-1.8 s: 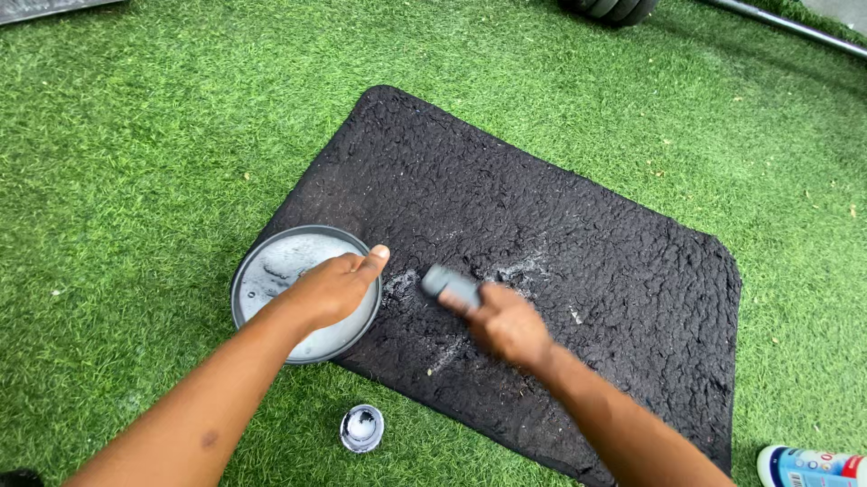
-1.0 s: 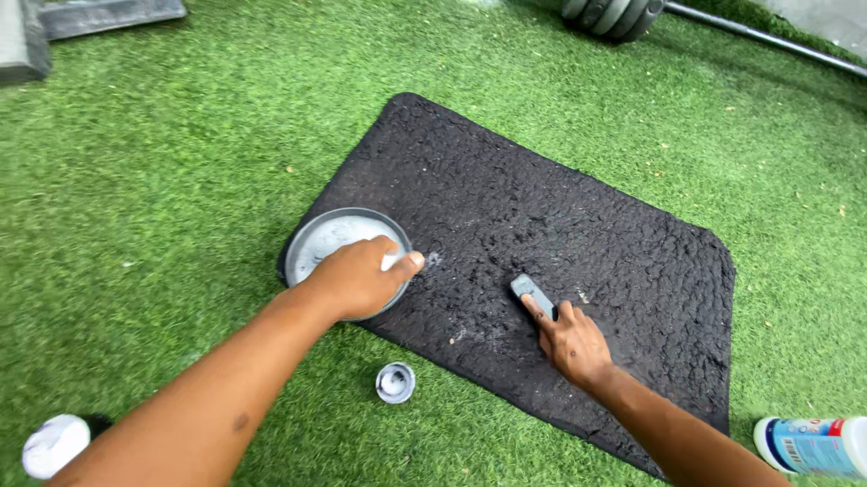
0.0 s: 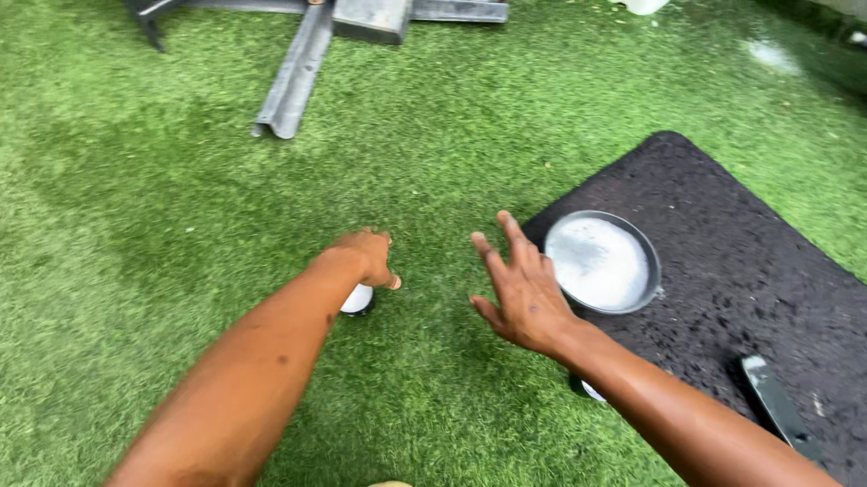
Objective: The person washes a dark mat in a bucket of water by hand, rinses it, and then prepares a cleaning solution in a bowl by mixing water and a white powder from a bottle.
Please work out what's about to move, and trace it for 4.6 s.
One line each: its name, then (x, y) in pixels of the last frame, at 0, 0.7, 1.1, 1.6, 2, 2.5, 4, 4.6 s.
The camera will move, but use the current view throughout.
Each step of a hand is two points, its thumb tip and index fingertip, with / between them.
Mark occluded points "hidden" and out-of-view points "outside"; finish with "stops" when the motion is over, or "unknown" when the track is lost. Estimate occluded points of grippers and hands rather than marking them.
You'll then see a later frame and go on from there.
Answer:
dark cup of white powder: (356, 299) (402, 262) (592, 233) (645, 228) (634, 219) (633, 225) (620, 234) (557, 211)
left hand: (400, 286)/(386, 240) (399, 292)/(398, 245) (565, 259)/(579, 202) (601, 263)/(603, 203) (586, 212)/(585, 222) (594, 211)/(592, 200) (605, 223)/(594, 224) (574, 248)/(560, 197)
right hand: (474, 301)/(477, 233) (515, 305)/(522, 239) (596, 221)/(589, 210) (624, 261)/(646, 203) (616, 249)/(644, 196) (622, 250)/(649, 209) (623, 251)/(640, 220) (615, 240)/(607, 247)

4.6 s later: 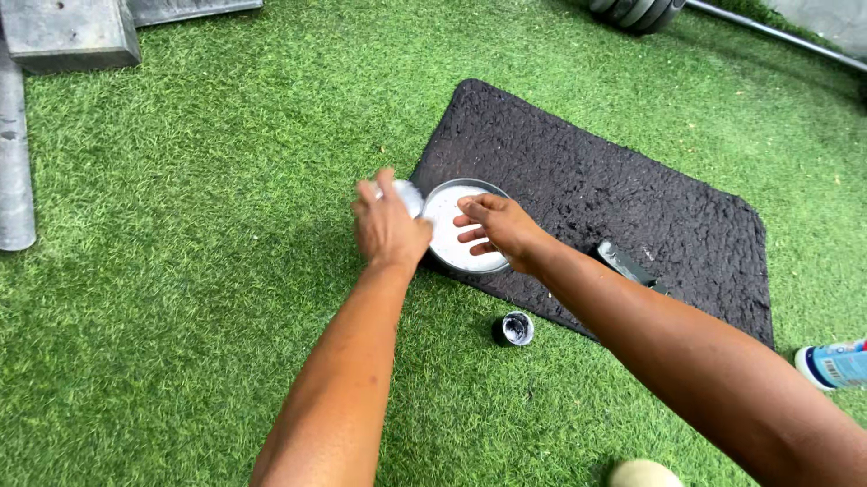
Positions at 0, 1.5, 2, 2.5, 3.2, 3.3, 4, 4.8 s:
dark cup of white powder: (402, 202) hidden hidden (419, 267) stops
white bottle with blue label: (836, 365) (836, 365) (821, 350) (610, 188) (538, 170) (538, 167) (537, 143) (539, 134)
blue bottle cap: hidden hidden outside (670, 126) (476, 169) (473, 167) (445, 185) (419, 184)
left hand: (433, 224)/(398, 175) outside outside (672, 146)/(684, 106) (480, 198)/(483, 156) (482, 189)/(472, 159) (445, 172)/(453, 190) (417, 162)/(423, 183)
right hand: (466, 201)/(462, 207) (858, 302)/outside (820, 323)/outside (652, 204)/(653, 88) (543, 211)/(503, 116) (544, 214)/(505, 118) (533, 201)/(492, 115) (528, 187)/(476, 122)

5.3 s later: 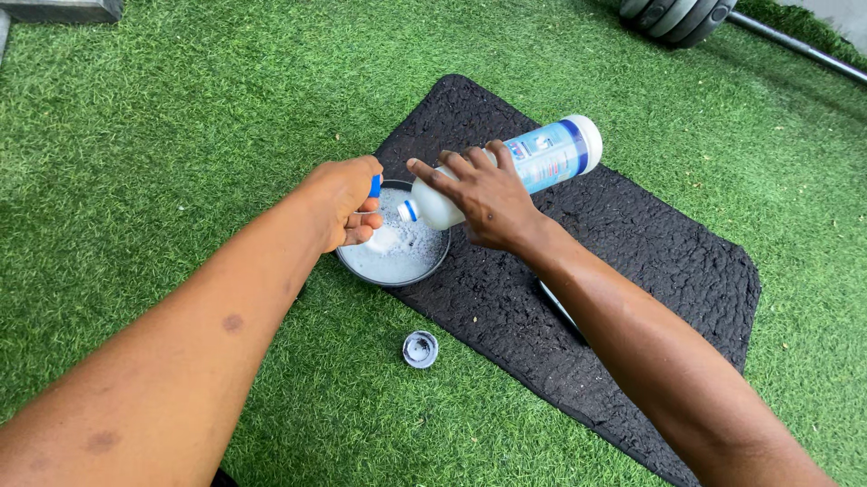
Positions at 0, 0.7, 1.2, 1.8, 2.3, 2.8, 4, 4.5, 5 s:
white bottle with blue label: (501, 170) (511, 172) (501, 183) (599, 228) (698, 322) (783, 403) (837, 480) outside outside
blue bottle cap: (375, 185) (378, 185) (415, 176) (508, 182) (633, 262) (752, 354) outside outside hidden
left hand: (376, 166)/(376, 187) (382, 167)/(377, 181) (421, 163)/(416, 178) (516, 199)/(535, 164) (650, 282)/(663, 263) (788, 365)/(793, 312) (755, 441)/(806, 383) (639, 351)/(668, 295) (429, 218)/(416, 197)
right hand: (469, 210)/(410, 163) (472, 216)/(419, 161) (468, 215)/(464, 112) (554, 258)/(567, 141) (649, 345)/(688, 246) (734, 414)/(819, 349) (802, 463)/outside (726, 459)/outside (529, 341)/(546, 280)

